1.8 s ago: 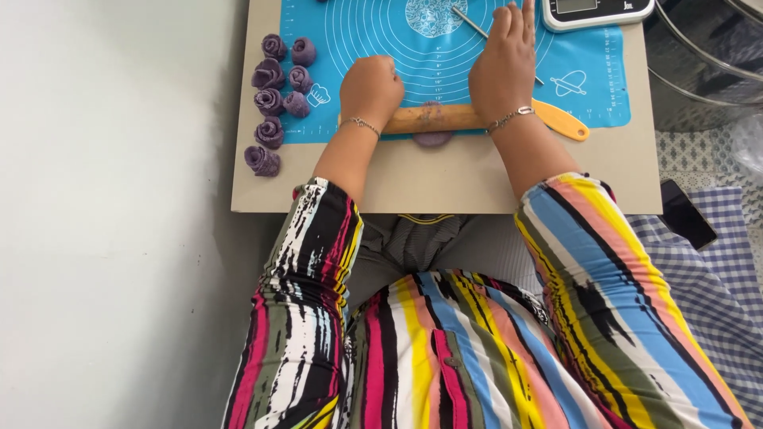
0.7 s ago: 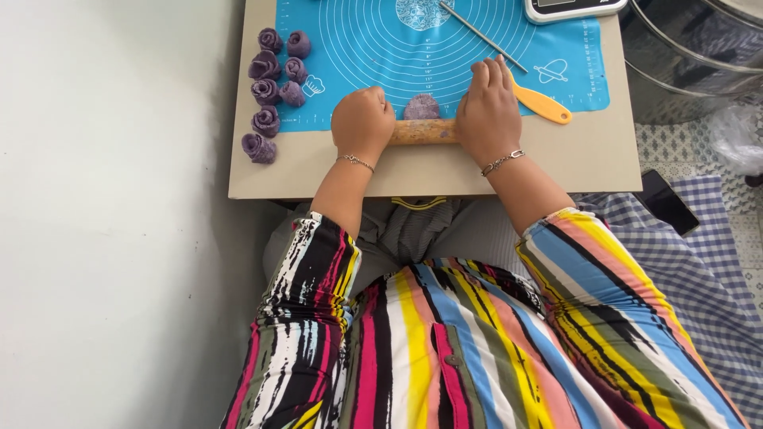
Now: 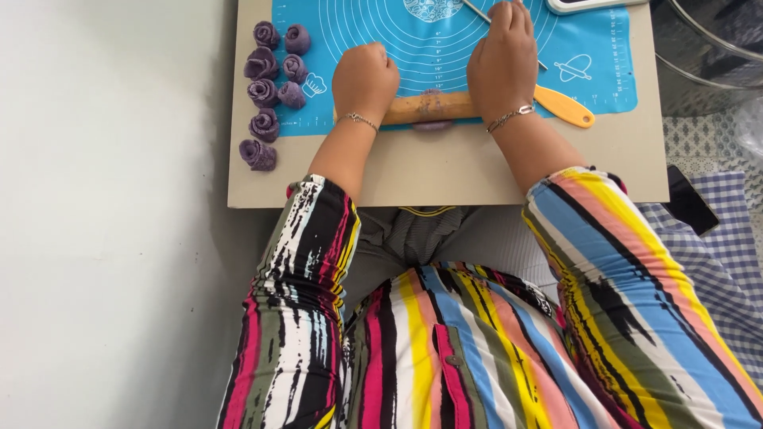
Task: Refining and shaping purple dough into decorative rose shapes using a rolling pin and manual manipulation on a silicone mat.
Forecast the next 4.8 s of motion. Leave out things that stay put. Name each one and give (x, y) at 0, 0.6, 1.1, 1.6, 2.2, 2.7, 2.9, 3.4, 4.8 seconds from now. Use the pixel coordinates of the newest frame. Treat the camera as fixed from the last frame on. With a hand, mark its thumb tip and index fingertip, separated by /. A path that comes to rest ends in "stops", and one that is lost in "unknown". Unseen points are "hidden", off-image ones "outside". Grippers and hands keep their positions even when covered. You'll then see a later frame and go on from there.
wooden rolling pin: (430, 107) (431, 99) (427, 122) (429, 144) (428, 115) (424, 96) (424, 97) (426, 112) (428, 119)
left hand: (378, 66)/(373, 76) (375, 64)/(372, 62) (369, 100)/(368, 102) (369, 122)/(372, 138) (375, 77)/(367, 87) (376, 51)/(372, 54) (375, 53)/(372, 56) (379, 75)/(372, 85) (379, 76)/(372, 90)
right hand: (494, 37)/(488, 17) (482, 21)/(482, 0) (462, 71)/(473, 34) (467, 107)/(482, 72) (478, 53)/(484, 23) (477, 11)/outside (473, 14)/outside (468, 50)/(476, 20) (469, 63)/(486, 27)

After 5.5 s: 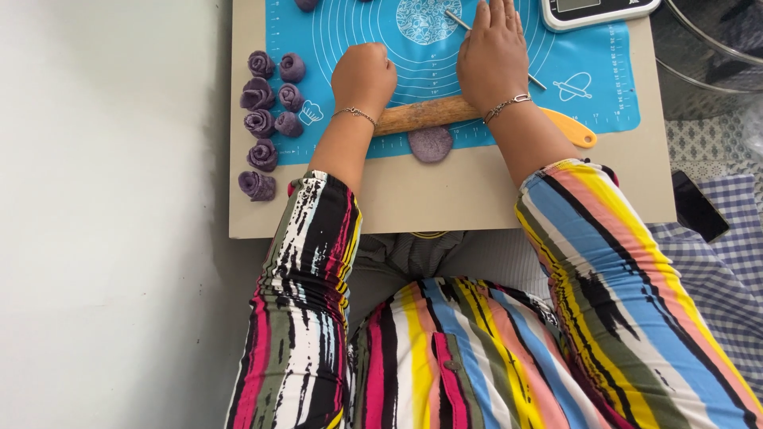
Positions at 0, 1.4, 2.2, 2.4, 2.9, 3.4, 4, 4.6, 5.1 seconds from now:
wooden rolling pin: (426, 114) (430, 159) (425, 123) (423, 115) (422, 120) (422, 136) (428, 164) (424, 141) (422, 118)
left hand: (375, 68)/(372, 75) (387, 129)/(381, 159) (378, 66)/(373, 93) (375, 55)/(372, 79) (375, 77)/(367, 86) (375, 101)/(366, 120) (381, 134)/(375, 165) (377, 94)/(370, 122) (374, 60)/(368, 81)
right hand: (472, 30)/outside (466, 128)/(481, 95) (467, 66)/(483, 29) (466, 44)/(479, 11) (461, 49)/(477, 18) (460, 87)/(475, 53) (468, 139)/(479, 109) (462, 97)/(477, 67) (467, 58)/(479, 24)

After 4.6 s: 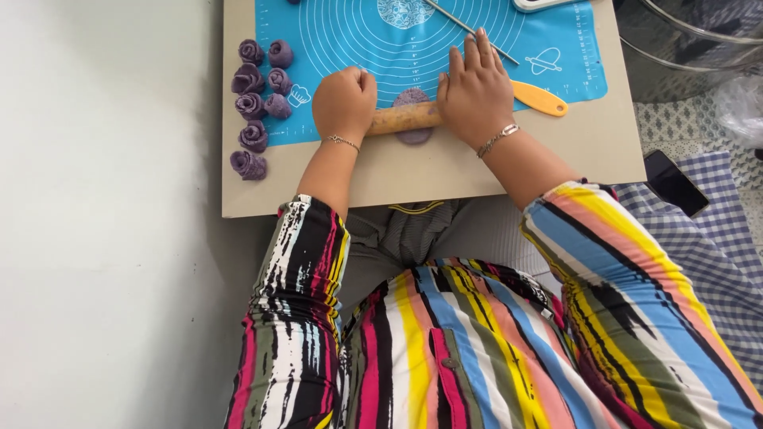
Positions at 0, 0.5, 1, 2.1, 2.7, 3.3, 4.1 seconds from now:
wooden rolling pin: (408, 118) (406, 98) (407, 96) (414, 137) (412, 99) (409, 93) (410, 131)
left hand: (361, 74)/(355, 101) (358, 45)/(353, 63) (361, 51)/(355, 62) (379, 113)/(369, 138) (366, 49)/(362, 65) (368, 48)/(356, 68) (382, 133)/(363, 104)
right hand: (441, 74)/(454, 46) (445, 38)/(455, 7) (444, 30)/(451, 4) (443, 117)/(454, 86) (452, 41)/(462, 11) (446, 29)/(454, 6) (434, 118)/(450, 83)

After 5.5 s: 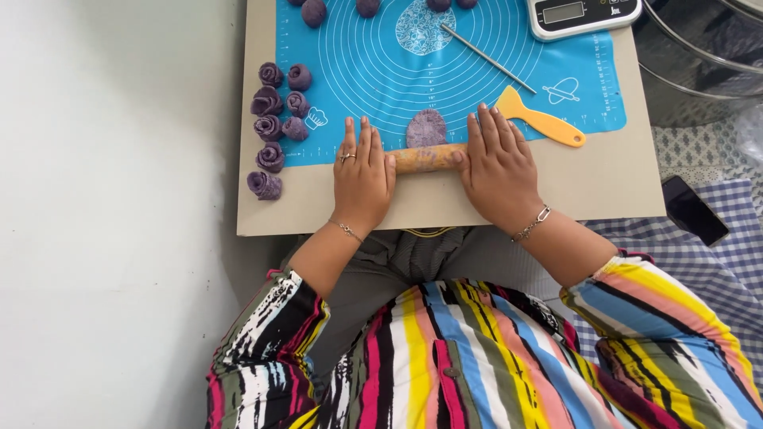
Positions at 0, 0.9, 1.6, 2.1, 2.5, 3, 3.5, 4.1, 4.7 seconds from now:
wooden rolling pin: (427, 158) (425, 112) (421, 163) (426, 134) (425, 114) (425, 144) (425, 142) (427, 114) (427, 150)
left hand: (391, 157)/(377, 130) (387, 67)/(367, 44) (395, 164)/(372, 133) (393, 108)/(373, 84) (394, 67)/(368, 39) (394, 134)/(372, 108) (397, 125)/(373, 102) (397, 69)/(370, 44) (402, 152)/(379, 119)
right hand: (459, 152)/(470, 120) (458, 51)/(475, 16) (446, 172)/(461, 130) (450, 112)/(461, 73) (451, 63)/(467, 21) (451, 125)/(462, 89) (453, 123)/(467, 92) (453, 67)/(471, 27) (452, 148)/(465, 113)

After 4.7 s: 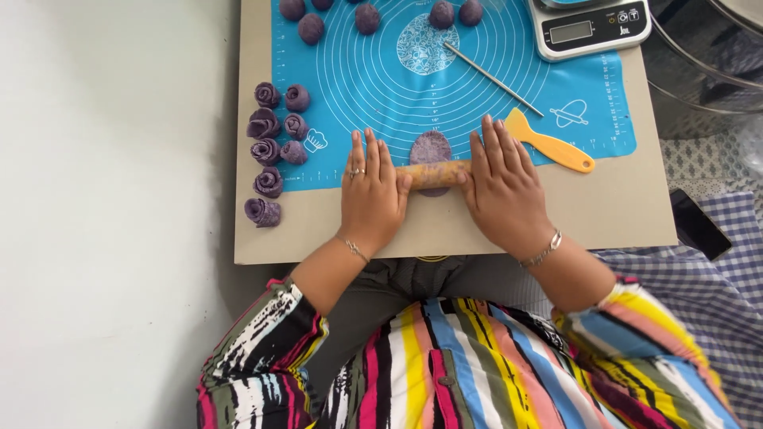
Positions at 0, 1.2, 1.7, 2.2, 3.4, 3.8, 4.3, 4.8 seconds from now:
wooden rolling pin: (434, 175) (432, 131) (435, 145) (436, 185) (432, 161) (432, 186) (432, 141) (427, 190)
left hand: (407, 177)/(382, 142) (403, 85)/(371, 60) (404, 118)/(378, 96) (405, 193)/(382, 156) (402, 145)/(378, 118) (400, 197)/(379, 158) (400, 99)/(369, 79) (394, 207)/(370, 171)
right hand: (460, 175)/(473, 138) (460, 85)/(478, 42) (463, 114)/(477, 73) (464, 196)/(484, 153) (463, 148)/(478, 116) (461, 203)/(479, 159) (461, 110)/(479, 85) (464, 208)/(471, 163)

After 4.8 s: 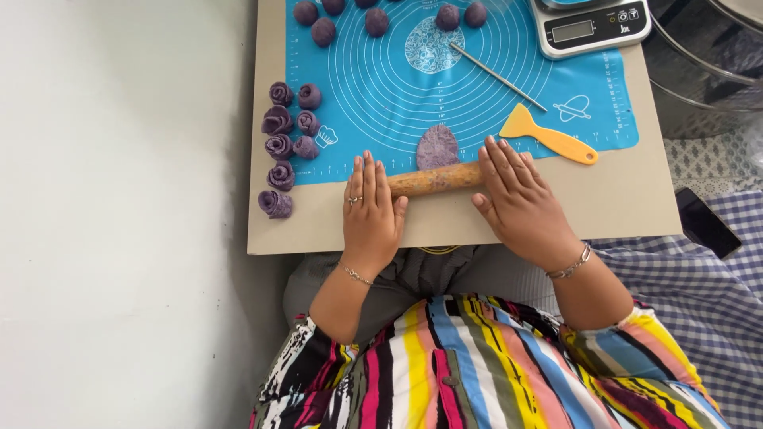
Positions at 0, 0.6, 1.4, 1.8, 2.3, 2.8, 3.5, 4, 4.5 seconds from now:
wooden rolling pin: (436, 180) (435, 134) (441, 185) (440, 180) (435, 126) (436, 134) (448, 196) (439, 147) (435, 119)
left hand: (404, 197)/(381, 162) (388, 111)/(369, 92) (403, 206)/(386, 173) (409, 197)/(386, 162) (401, 90)/(371, 57) (402, 109)/(379, 84) (417, 233)/(399, 194) (410, 131)/(383, 109) (400, 74)/(373, 50)
right hand: (472, 197)/(480, 153) (463, 93)/(474, 61) (477, 200)/(484, 158) (477, 197)/(487, 153) (465, 73)/(487, 31) (465, 92)/(481, 52) (482, 225)/(498, 183) (467, 128)/(483, 88) (463, 60)/(484, 21)

